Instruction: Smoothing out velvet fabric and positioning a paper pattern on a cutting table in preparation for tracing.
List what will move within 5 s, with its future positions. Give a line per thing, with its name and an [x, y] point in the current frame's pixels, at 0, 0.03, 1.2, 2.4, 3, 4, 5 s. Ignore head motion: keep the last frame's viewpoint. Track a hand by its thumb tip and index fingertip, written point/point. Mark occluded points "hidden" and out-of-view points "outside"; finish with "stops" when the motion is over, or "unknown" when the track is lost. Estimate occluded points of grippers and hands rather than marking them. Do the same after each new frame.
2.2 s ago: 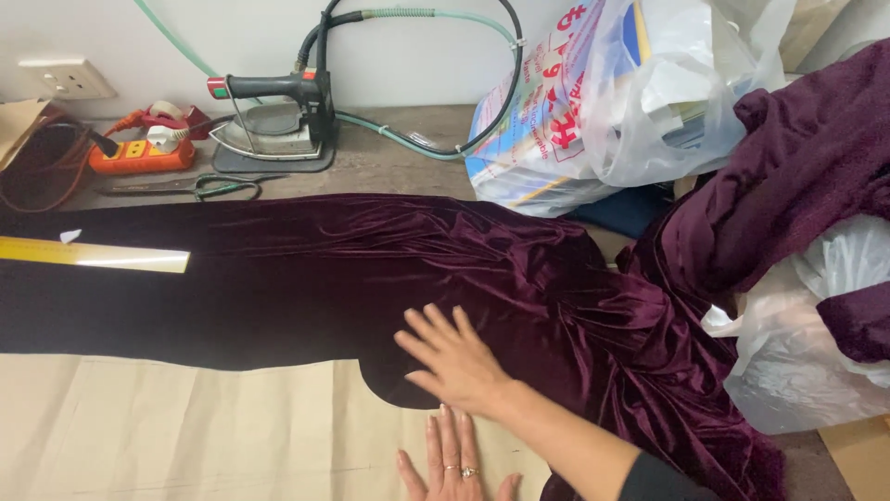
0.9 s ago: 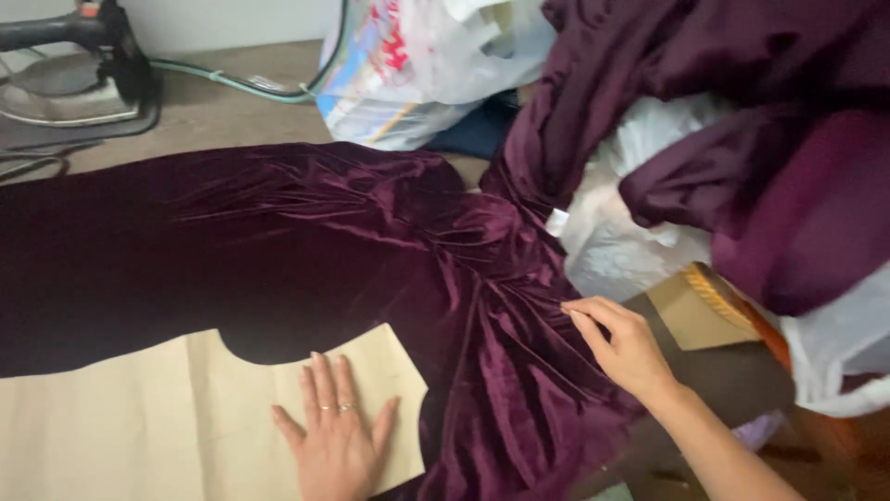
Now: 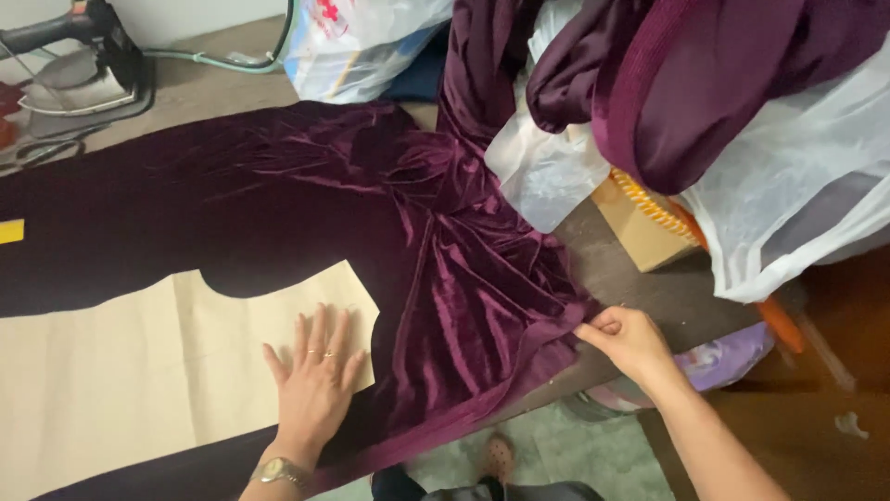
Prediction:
left hand: [362, 355]/[349, 309] [364, 355]/[352, 310] [374, 359]/[355, 313] [382, 376]/[359, 325] [408, 463]/[399, 443] [402, 437]/[398, 440] [414, 460]/[407, 454]
right hand: [579, 331]/[591, 339] [578, 332]/[590, 340] [575, 339]/[553, 322] [573, 366]/[556, 356] [539, 378]/[535, 373] [495, 425]/[489, 402] [496, 426]/[504, 417]

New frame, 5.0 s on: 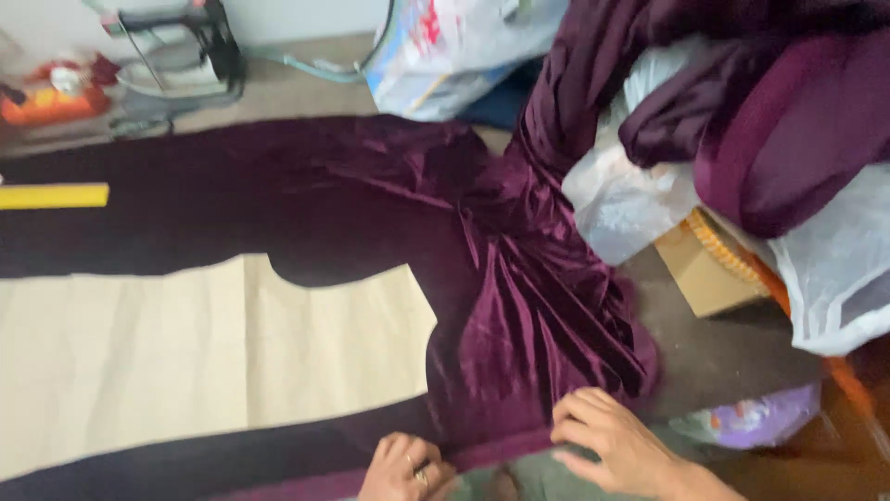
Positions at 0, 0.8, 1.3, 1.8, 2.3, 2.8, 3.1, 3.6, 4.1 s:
left hand: [460, 472]/[452, 466] [421, 238]/[423, 242] [435, 220]/[433, 213] [430, 210]/[427, 205] [367, 244]/[362, 206] [367, 257]/[361, 218] [459, 306]/[445, 252] [518, 323]/[491, 263] [518, 321]/[487, 263]
right hand: [550, 450]/[559, 441] [540, 336]/[532, 334] [545, 347]/[540, 343] [550, 334]/[546, 333] [441, 289]/[450, 257] [502, 310]/[511, 278] [620, 275]/[634, 268] [632, 274]/[628, 277] [597, 286]/[587, 277]

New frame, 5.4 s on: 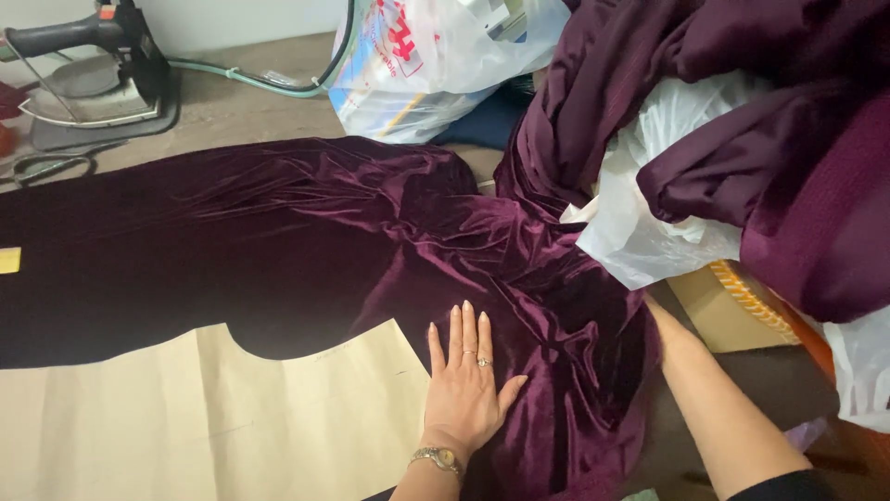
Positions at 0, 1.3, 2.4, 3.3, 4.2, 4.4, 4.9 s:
purple velvet fabric: [400, 276] [410, 286] [401, 300] stops
left hand: [525, 376]/[485, 315] [359, 455]/[362, 420] outside outside outside stops
right hand: [580, 284]/[585, 266] [593, 451]/[576, 437] outside outside [566, 498]/[538, 491] [571, 490]/[549, 482] [585, 498]/[570, 495]

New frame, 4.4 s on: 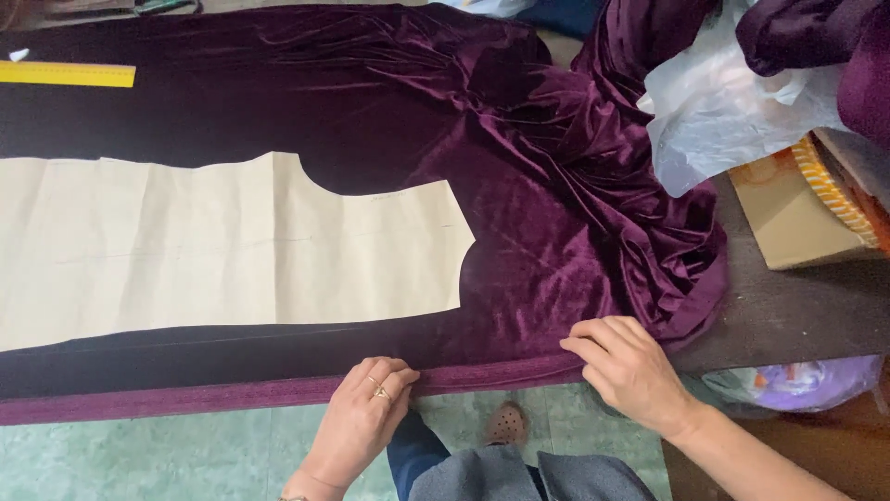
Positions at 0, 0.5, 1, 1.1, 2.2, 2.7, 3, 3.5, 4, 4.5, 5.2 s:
left hand: [409, 385]/[416, 372] [405, 389]/[414, 375] [399, 402]/[407, 376] [350, 389]/[358, 363] [331, 401]/[333, 389] [388, 399]/[382, 382] [457, 391]/[465, 380] [461, 395]/[465, 385] [485, 382]/[482, 374] [534, 359]/[541, 354] [547, 354]/[572, 348]
right hand: [584, 355]/[565, 341] [598, 356]/[583, 351] [597, 365]/[584, 362] [597, 368]/[583, 362] [594, 368]/[584, 361] [590, 369]/[582, 361] [599, 370]/[589, 362] [603, 381]/[598, 372] [662, 294]/[650, 286] [672, 353]/[661, 347] [695, 356]/[680, 351]

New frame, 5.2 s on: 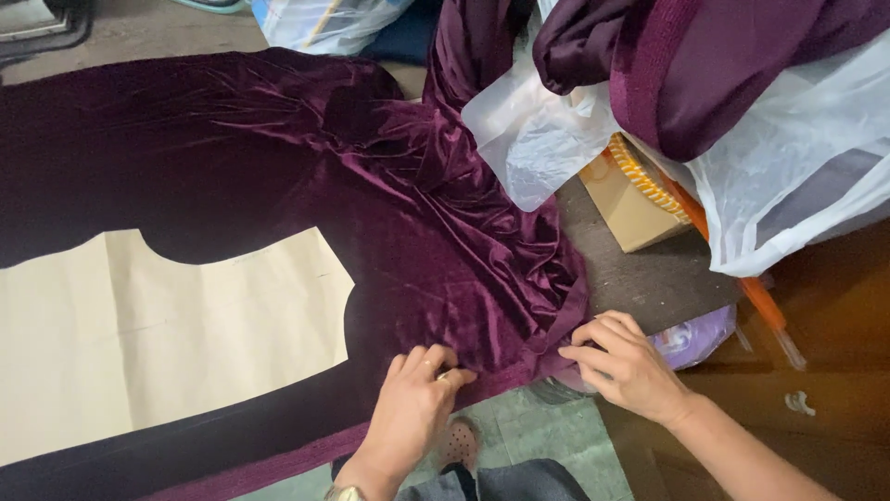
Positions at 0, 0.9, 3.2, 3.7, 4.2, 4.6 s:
purple velvet fabric: [327, 188] [329, 188] [285, 162] [276, 172] stops
beige paper pattern: [83, 344] [83, 344] [83, 344] outside outside outside
left hand: [449, 385]/[471, 374] [478, 378]/[492, 362] unknown
right hand: [578, 354]/[564, 353] [567, 360]/[558, 350] [308, 229]/[287, 194] [329, 214]/[315, 201] [315, 258]/[310, 243] [182, 207]/[192, 200]

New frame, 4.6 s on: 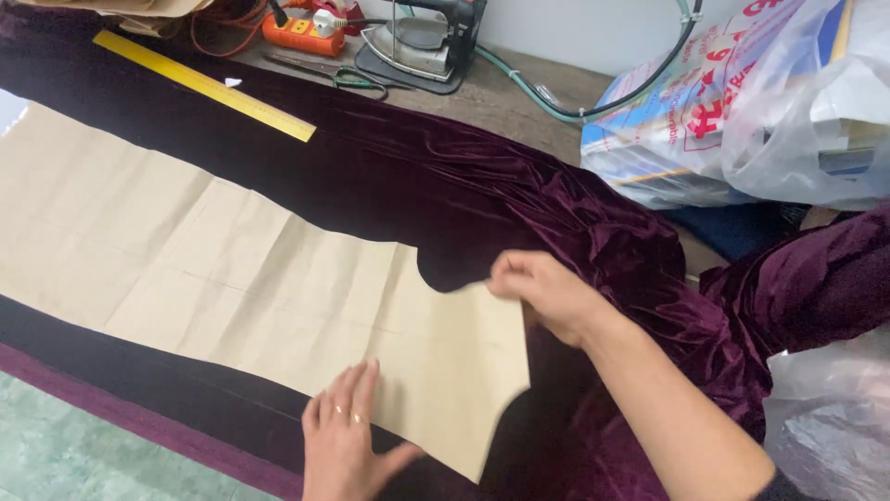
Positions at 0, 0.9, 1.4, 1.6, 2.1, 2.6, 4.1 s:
purple velvet fabric: [570, 299] [553, 310] [552, 308] [554, 307] [549, 303] [553, 290] [558, 292]
beige paper pattern: [236, 278] [203, 241] stops
left hand: [416, 448]/[377, 367] [372, 328]/[365, 287] [451, 359]/[443, 309] [450, 360]/[443, 310] [451, 359]/[442, 309] [470, 278]/[467, 235] [473, 333]/[482, 283]
right hand: [487, 290]/[499, 292] [468, 369]/[472, 323] [536, 367]/[551, 326] [523, 347]/[541, 308] [575, 344]/[593, 310] [500, 305]/[517, 270] [598, 391]/[627, 357]

